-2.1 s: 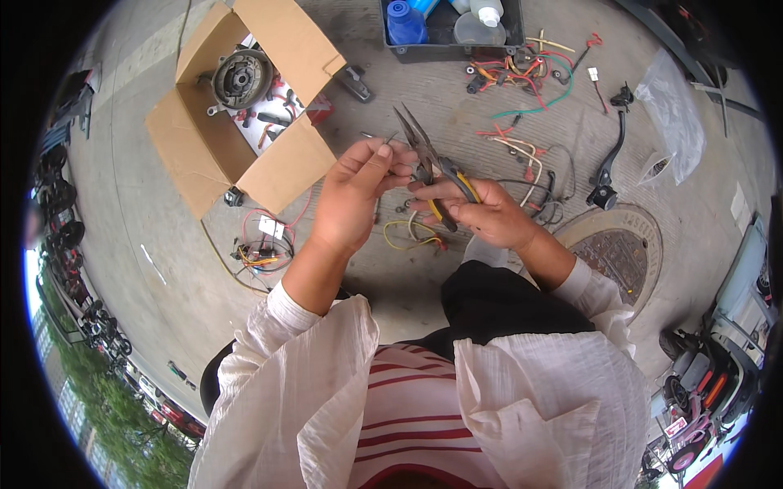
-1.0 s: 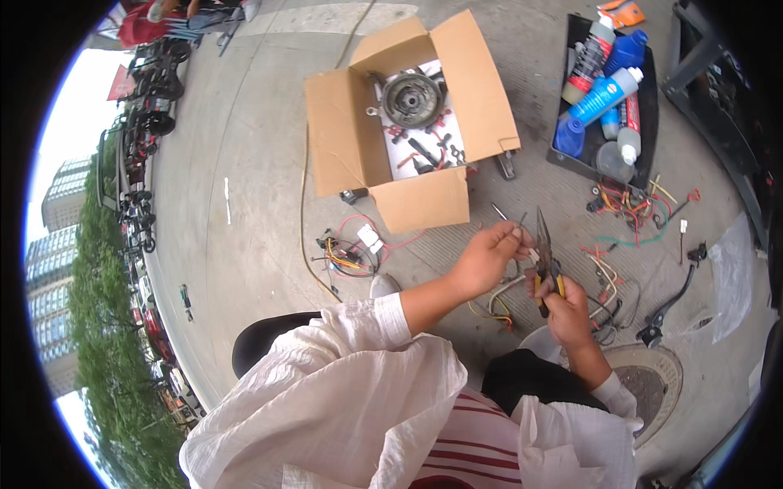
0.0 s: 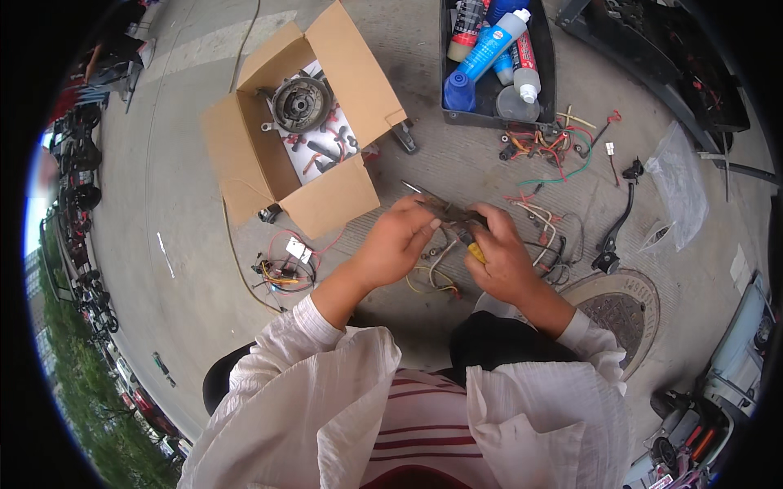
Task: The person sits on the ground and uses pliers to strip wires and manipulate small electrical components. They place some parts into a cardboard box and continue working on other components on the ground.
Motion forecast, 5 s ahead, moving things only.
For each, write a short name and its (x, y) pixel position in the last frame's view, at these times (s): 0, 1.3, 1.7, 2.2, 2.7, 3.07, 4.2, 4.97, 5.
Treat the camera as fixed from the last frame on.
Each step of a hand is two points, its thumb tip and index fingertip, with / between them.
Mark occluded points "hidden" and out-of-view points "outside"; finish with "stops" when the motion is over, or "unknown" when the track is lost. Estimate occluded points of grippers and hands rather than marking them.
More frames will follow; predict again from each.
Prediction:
yellow-handled needle-nose pliers: (458, 220) (460, 215) (457, 224) (459, 232) stops
short dark wire piece: (438, 221) (439, 220) (449, 232) (444, 224) (447, 229) (441, 220) (421, 191) (414, 199) (416, 199)
left hand: (436, 226)/(439, 223) (434, 217)/(442, 218) (446, 232)/(432, 232) (452, 230)/(432, 239) (455, 235)/(434, 242) (445, 225)/(445, 235) (417, 196)/(428, 207) (419, 202)/(422, 212) (422, 205)/(421, 213)
right hand: (471, 252)/(466, 227) (459, 248)/(465, 221) (454, 256)/(466, 237) (453, 263)/(449, 242) (456, 264)/(456, 249) (462, 262)/(443, 250) (463, 264)/(467, 242) (460, 260)/(475, 251) (460, 260)/(475, 251)

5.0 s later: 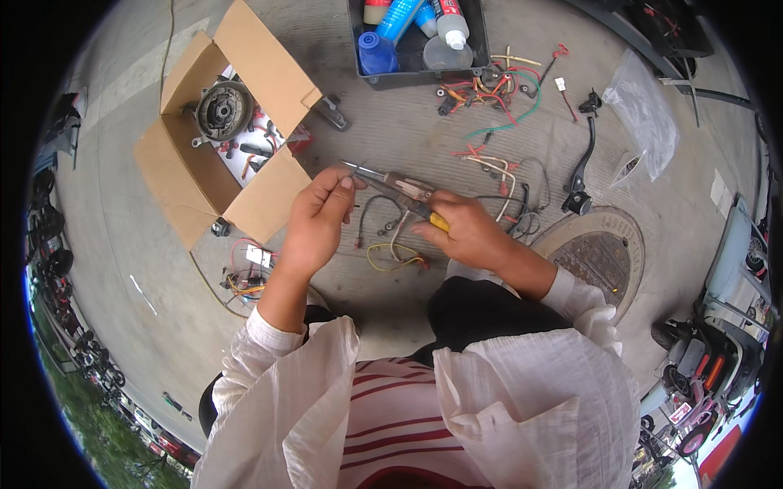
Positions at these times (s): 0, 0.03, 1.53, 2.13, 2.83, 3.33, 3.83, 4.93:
yellow-handled needle-nose pliers: (409, 203) (410, 203) (425, 190) (406, 198) (410, 206) (415, 205) (414, 202) (420, 206)
short dark wire piece: (349, 177) (351, 177) (348, 174) (379, 206) (399, 202) (399, 197) (388, 190) (406, 200)
left hand: (353, 180)/(360, 189) (357, 182)/(360, 190) (348, 179)/(352, 185) (374, 204)/(378, 208) (403, 205)/(379, 223) (408, 199)/(375, 223) (388, 193)/(395, 207) (414, 199)/(382, 225)
right hand: (412, 231)/(428, 217) (412, 231)/(429, 217) (430, 218)/(432, 206) (424, 223)/(420, 203) (412, 232)/(416, 213) (413, 229)/(417, 218) (418, 219)/(398, 225) (412, 226)/(424, 220)

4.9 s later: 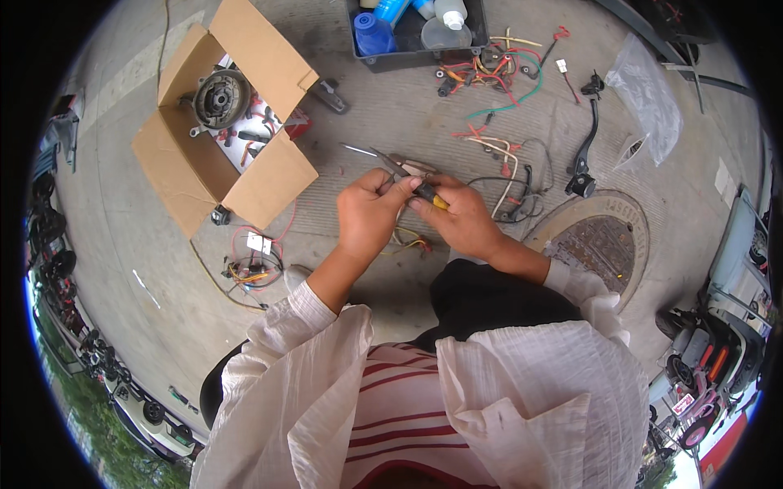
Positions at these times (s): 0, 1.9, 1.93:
short dark wire piece: (405, 180) (366, 151) (366, 150)
left hand: (414, 179)/(381, 206) (365, 163)/(365, 149) (365, 163)/(365, 150)

